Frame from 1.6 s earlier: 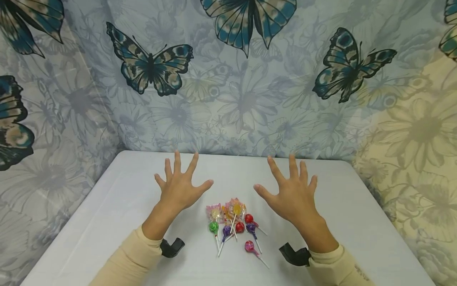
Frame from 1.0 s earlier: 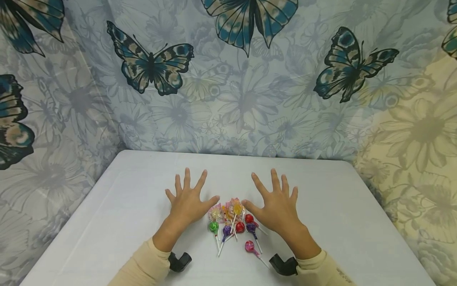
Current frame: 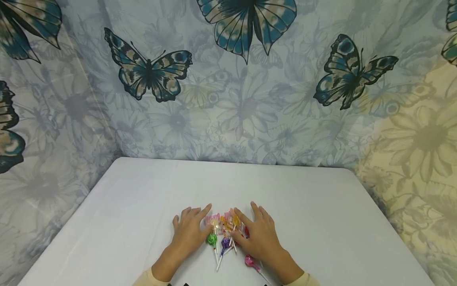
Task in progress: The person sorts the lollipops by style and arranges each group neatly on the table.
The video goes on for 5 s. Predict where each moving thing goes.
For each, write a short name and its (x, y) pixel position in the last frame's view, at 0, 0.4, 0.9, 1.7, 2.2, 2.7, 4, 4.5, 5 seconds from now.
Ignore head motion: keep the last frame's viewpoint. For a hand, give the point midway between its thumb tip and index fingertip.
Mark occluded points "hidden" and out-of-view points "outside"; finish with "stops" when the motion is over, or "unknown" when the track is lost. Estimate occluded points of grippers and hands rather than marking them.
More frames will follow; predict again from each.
flat yellow lollipop in pink wrapper: (214, 223) (214, 222) (214, 221) (209, 206) (206, 181) (205, 171) (203, 175) stops
left hand: (218, 216) (219, 220) (217, 221) (210, 203) (207, 178) (206, 167) (205, 173) stops

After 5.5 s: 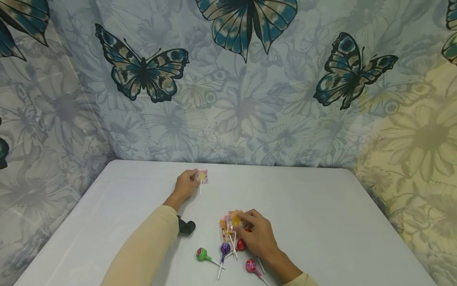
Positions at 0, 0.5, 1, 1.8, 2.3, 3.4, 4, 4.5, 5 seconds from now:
flat orange lollipop in clear wrapper: (236, 220) (236, 215) (242, 193) (239, 171) (235, 164) (225, 171) (222, 177) stops
right hand: (242, 222) (244, 216) (250, 193) (249, 170) (244, 162) (232, 169) (230, 175) (230, 177) (233, 173)

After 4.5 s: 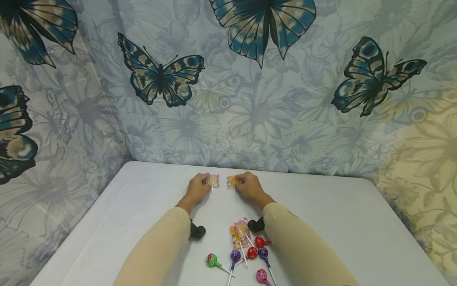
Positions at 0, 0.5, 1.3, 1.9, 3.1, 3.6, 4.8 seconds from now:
right hand: (242, 182) (245, 178) (257, 172) (269, 178) (256, 210) (246, 217) (245, 230)

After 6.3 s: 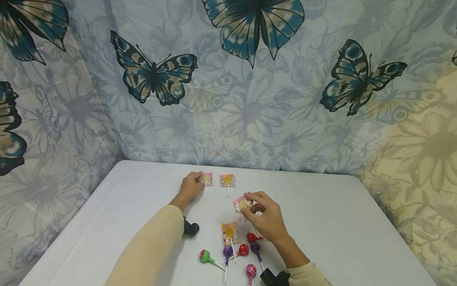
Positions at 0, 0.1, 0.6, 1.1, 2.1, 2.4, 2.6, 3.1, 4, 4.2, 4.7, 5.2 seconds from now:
flat yellow lollipop in pink wrapper: (243, 207) (246, 204) (254, 183) (258, 167) (253, 171) (250, 175) (250, 177) (249, 181) stops
right hand: (249, 204) (251, 202) (262, 181) (266, 164) (261, 168) (258, 172) (258, 174) (256, 177) (258, 179) (260, 178) (265, 171) (268, 170)

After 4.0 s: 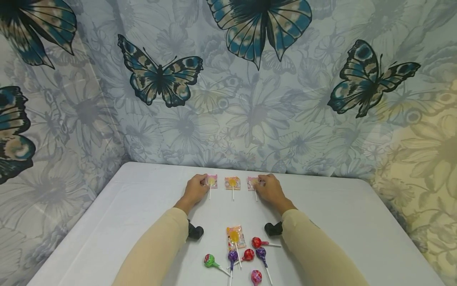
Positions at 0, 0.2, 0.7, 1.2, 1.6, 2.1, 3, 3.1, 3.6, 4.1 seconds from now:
right hand: (263, 181) (265, 180) (271, 173) (274, 173) (277, 181) (274, 198) (255, 216) (253, 217) (244, 225) (240, 232)

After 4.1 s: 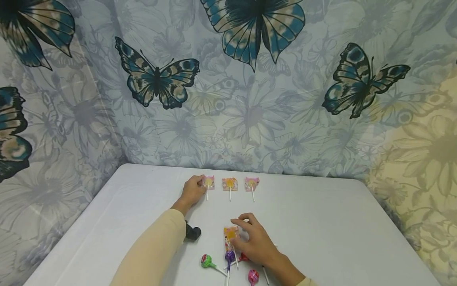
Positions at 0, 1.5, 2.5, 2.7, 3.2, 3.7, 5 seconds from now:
flat orange lollipop in clear wrapper: (231, 238) (232, 229) (243, 206) (251, 197) (268, 178) (274, 169) (273, 175)
right hand: (237, 232) (236, 229) (249, 205) (257, 196) (274, 177) (281, 168) (281, 173)

